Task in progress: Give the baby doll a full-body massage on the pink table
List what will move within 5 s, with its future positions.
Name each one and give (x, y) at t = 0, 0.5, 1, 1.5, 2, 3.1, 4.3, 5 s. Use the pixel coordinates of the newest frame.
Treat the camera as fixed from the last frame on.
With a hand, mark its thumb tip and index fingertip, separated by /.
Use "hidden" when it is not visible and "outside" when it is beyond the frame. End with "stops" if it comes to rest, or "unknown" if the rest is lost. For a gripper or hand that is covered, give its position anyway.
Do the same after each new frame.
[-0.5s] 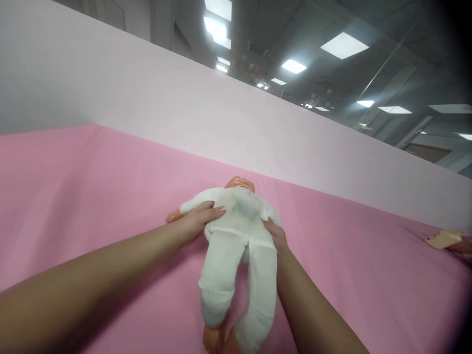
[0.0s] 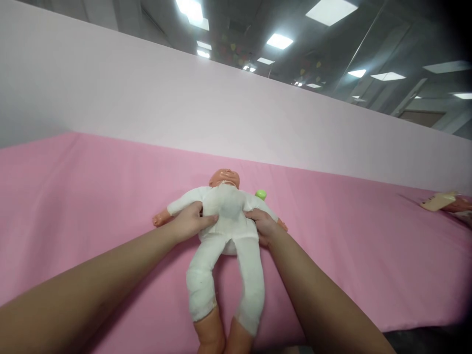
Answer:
left hand: (218, 216)/(211, 215) (215, 218)/(201, 225) (214, 180)/(205, 188) (226, 178)/(218, 169) (224, 178)/(218, 172) (222, 174)/(218, 173) (223, 178)/(214, 173) (215, 177)/(214, 171)
right hand: (241, 215)/(235, 213) (240, 212)/(243, 222) (236, 186)/(237, 184) (227, 177)/(229, 171) (229, 177)/(232, 173) (231, 176)/(231, 174) (222, 178)/(227, 174) (232, 184)/(232, 173)

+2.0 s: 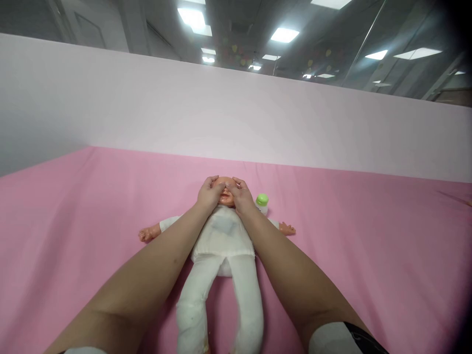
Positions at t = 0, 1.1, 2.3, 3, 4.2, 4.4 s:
left hand: (223, 183)/(219, 176) (221, 179)/(218, 178) (221, 183)/(214, 178) (214, 183)/(214, 176) (215, 182)/(214, 177) (222, 186)/(218, 177)

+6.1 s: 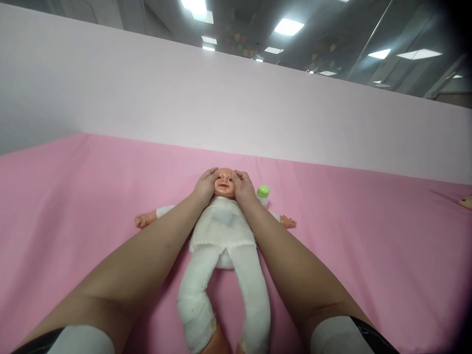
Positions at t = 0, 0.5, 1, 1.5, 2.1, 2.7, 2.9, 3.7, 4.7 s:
left hand: (220, 172)/(219, 169) (223, 177)/(218, 169) (219, 174)/(218, 169) (219, 176)/(216, 167) (221, 180)/(218, 174) (223, 191)/(217, 176) (218, 186)/(215, 175) (219, 191)/(214, 184) (220, 189)/(214, 187)
right hand: (233, 173)/(233, 171) (227, 177)/(233, 170) (232, 172)/(232, 170) (231, 177)/(232, 167) (217, 199)/(235, 169) (226, 189)/(233, 172) (231, 184)/(233, 173) (221, 193)/(234, 176) (222, 191)/(234, 177)

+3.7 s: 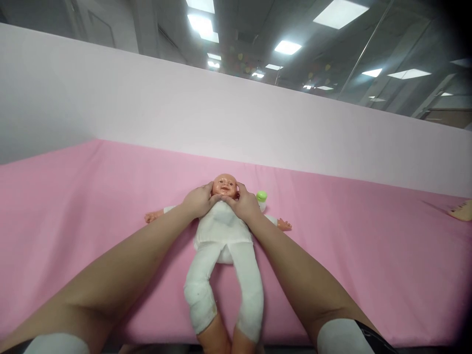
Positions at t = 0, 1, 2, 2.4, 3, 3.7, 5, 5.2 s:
left hand: (222, 194)/(217, 188) (223, 193)/(217, 192) (224, 193)/(218, 191) (223, 191)/(217, 190) (222, 190)/(216, 190) (217, 188)/(215, 190) (213, 184)/(214, 191) (222, 193)/(214, 191)
right hand: (223, 197)/(235, 182) (224, 195)/(235, 183) (224, 195)/(233, 182) (228, 192)/(234, 184) (233, 189)/(233, 186) (232, 190)/(234, 188) (238, 187)/(234, 184) (225, 193)/(231, 186)

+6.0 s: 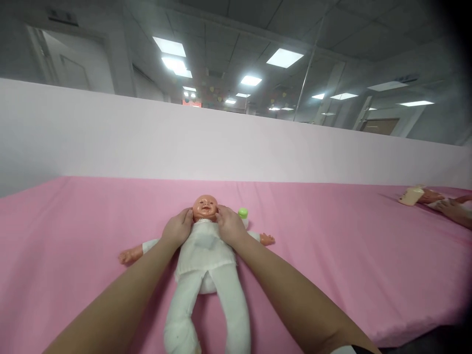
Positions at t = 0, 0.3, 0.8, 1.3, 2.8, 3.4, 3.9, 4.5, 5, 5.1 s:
left hand: (191, 210)/(196, 214) (196, 211)/(195, 209) (233, 199)/(237, 209) (232, 201)/(238, 210) (199, 193)/(220, 199) (217, 201)/(238, 211) (199, 193)/(223, 199) (200, 193)/(221, 200) (206, 217)/(205, 221) (203, 229)/(204, 233)
right hand: (219, 214)/(216, 206) (235, 221)/(235, 207) (243, 224)/(239, 205) (241, 225)/(238, 205) (209, 262)/(210, 221) (210, 258)/(218, 216) (199, 287)/(202, 230) (208, 260)/(209, 220) (204, 270)/(193, 249) (204, 272)/(192, 254)

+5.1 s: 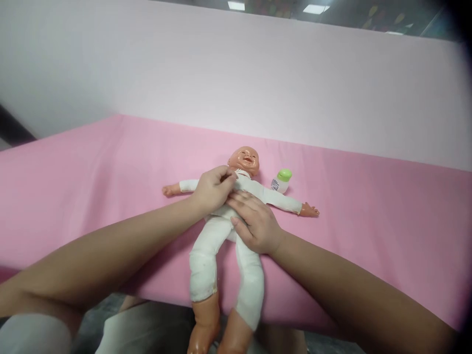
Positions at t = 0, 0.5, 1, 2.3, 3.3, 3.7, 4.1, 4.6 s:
left hand: (236, 178)/(236, 182) (226, 185)/(232, 181) (213, 165)/(235, 178) (205, 158)/(228, 167) (223, 182)/(226, 176) (226, 186)/(228, 180) (235, 203)/(244, 191) (248, 249)/(270, 220)
right hand: (234, 219)/(222, 199) (224, 267)/(211, 240) (214, 280)/(205, 221) (204, 277)/(202, 210) (212, 295)/(197, 247) (233, 217)/(228, 192) (259, 190)/(247, 180) (256, 184)/(245, 184)

